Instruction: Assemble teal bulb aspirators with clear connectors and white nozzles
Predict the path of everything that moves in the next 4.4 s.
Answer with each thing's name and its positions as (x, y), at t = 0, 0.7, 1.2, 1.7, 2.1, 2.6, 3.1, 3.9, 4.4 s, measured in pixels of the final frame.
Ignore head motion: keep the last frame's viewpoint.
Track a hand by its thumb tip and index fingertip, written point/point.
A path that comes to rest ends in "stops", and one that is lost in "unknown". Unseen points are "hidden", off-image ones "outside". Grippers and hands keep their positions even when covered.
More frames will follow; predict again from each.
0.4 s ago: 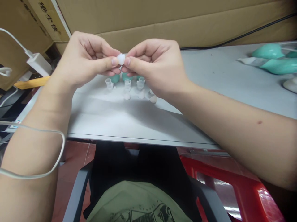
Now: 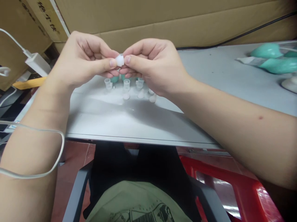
small white nozzle: (120, 60) (121, 61) (110, 84) (113, 95) (108, 94) stops
small white nozzle: (126, 96) (126, 96) (126, 96) (126, 96) (126, 95) (126, 66) (127, 63) (128, 55) (130, 48)
left hand: (128, 63)/(120, 61) (132, 64)/(122, 60) (114, 85)/(109, 82) (108, 94)/(109, 94) (123, 84)/(121, 79) (139, 81)/(125, 75) (132, 58)/(130, 61) (133, 55)/(124, 54) (130, 42)/(126, 48)
right hand: (111, 43)/(124, 58) (112, 61)/(125, 56) (126, 83)/(120, 89) (121, 97)/(130, 98) (132, 95)/(128, 100) (114, 67)/(127, 65) (121, 65)/(128, 67) (124, 59)/(131, 51) (128, 48)/(133, 53)

